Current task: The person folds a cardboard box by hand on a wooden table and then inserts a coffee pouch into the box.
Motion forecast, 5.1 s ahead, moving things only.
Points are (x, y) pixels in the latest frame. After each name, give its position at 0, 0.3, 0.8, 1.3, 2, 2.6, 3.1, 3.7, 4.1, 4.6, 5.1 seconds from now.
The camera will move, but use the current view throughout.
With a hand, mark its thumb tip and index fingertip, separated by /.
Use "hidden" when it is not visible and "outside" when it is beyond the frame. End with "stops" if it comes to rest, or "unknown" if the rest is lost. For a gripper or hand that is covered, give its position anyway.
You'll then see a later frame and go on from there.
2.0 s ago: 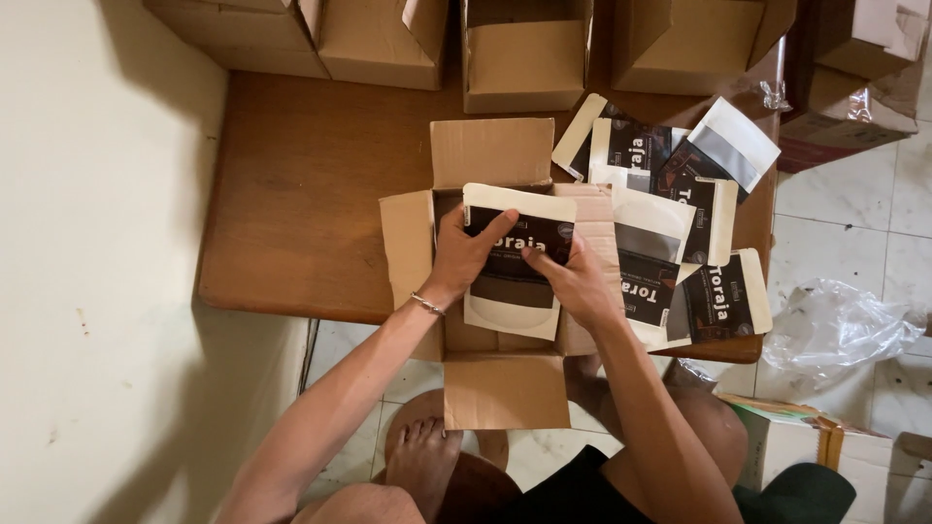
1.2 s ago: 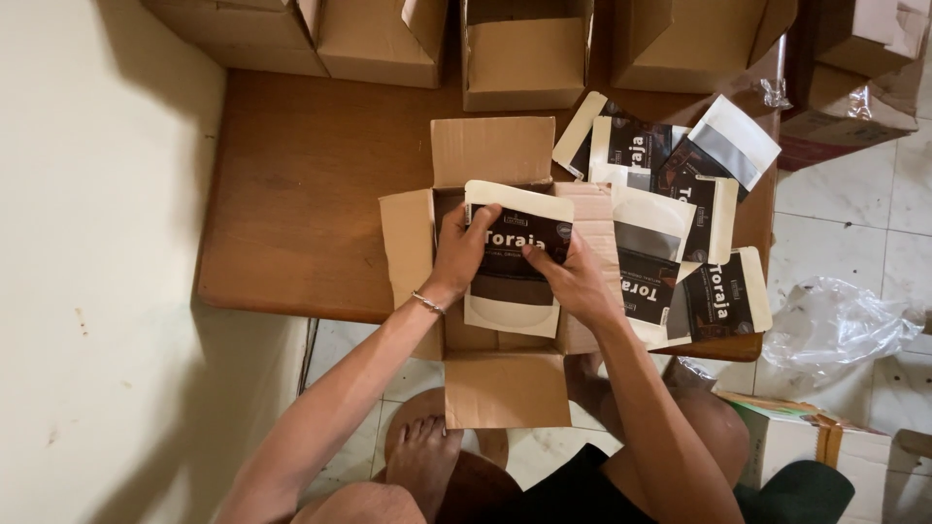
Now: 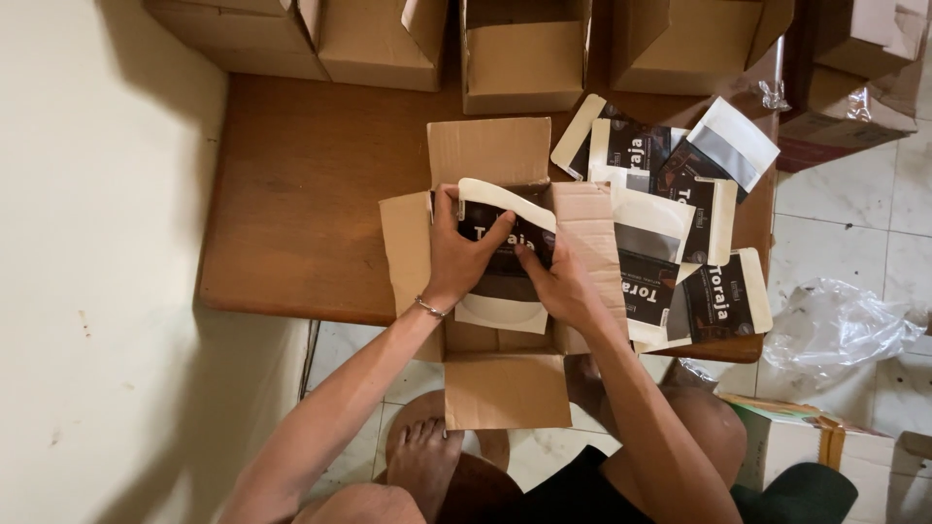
left hand: (512, 216)/(475, 203) (501, 205)/(476, 202) (507, 210)/(476, 201) (528, 223)/(477, 197) (527, 220)/(479, 194) (529, 221)/(481, 195) (538, 228)/(480, 194) (534, 229)/(479, 196) (530, 222)/(479, 196) (537, 231)/(483, 197) (541, 236)/(482, 197)

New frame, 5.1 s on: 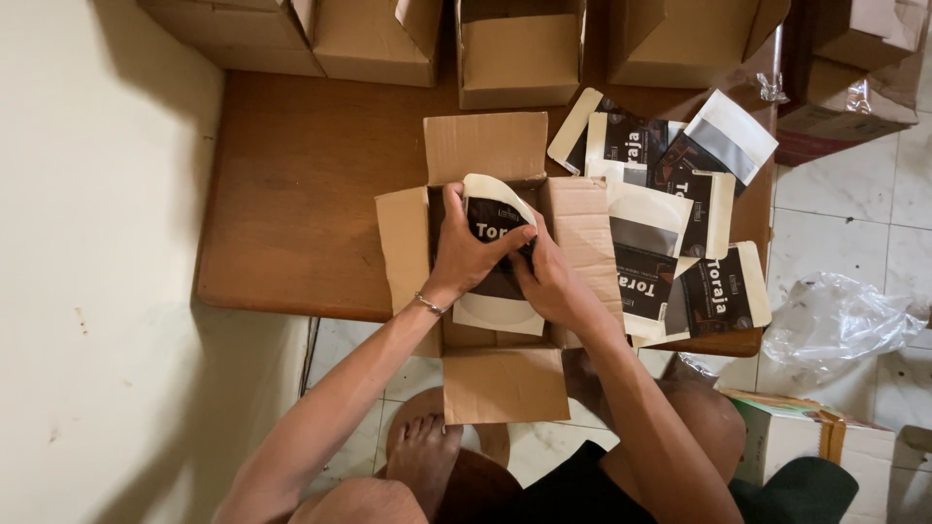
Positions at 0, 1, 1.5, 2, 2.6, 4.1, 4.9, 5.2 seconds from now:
left hand: (537, 231)/(479, 193) (531, 230)/(477, 192) (531, 220)/(481, 191) (519, 214)/(478, 192) (505, 204)/(476, 194) (498, 202)/(477, 195) (516, 211)/(478, 191) (504, 203)/(480, 194)

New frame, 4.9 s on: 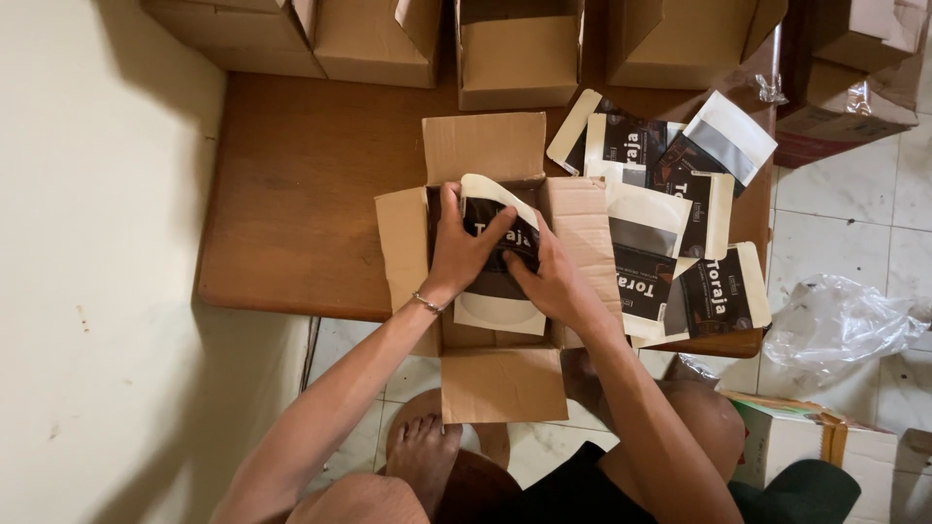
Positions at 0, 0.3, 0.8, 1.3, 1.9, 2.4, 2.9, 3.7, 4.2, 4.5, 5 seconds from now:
left hand: (514, 211)/(477, 192) (503, 204)/(478, 194) (500, 204)/(476, 195) (484, 199)/(472, 196) (482, 197)/(473, 195) (493, 201)/(474, 196) (468, 193)/(478, 198) (468, 195)/(479, 206) (467, 202)/(483, 182) (471, 202)/(488, 179) (479, 204)/(493, 177)
right hand: (506, 254)/(506, 203) (505, 255)/(506, 201) (503, 255)/(500, 195) (502, 257)/(496, 198) (506, 254)/(498, 200) (504, 254)/(498, 196) (506, 254)/(499, 201) (560, 209)/(538, 214) (569, 215)/(553, 197) (569, 216)/(555, 198) (556, 202)/(535, 196)

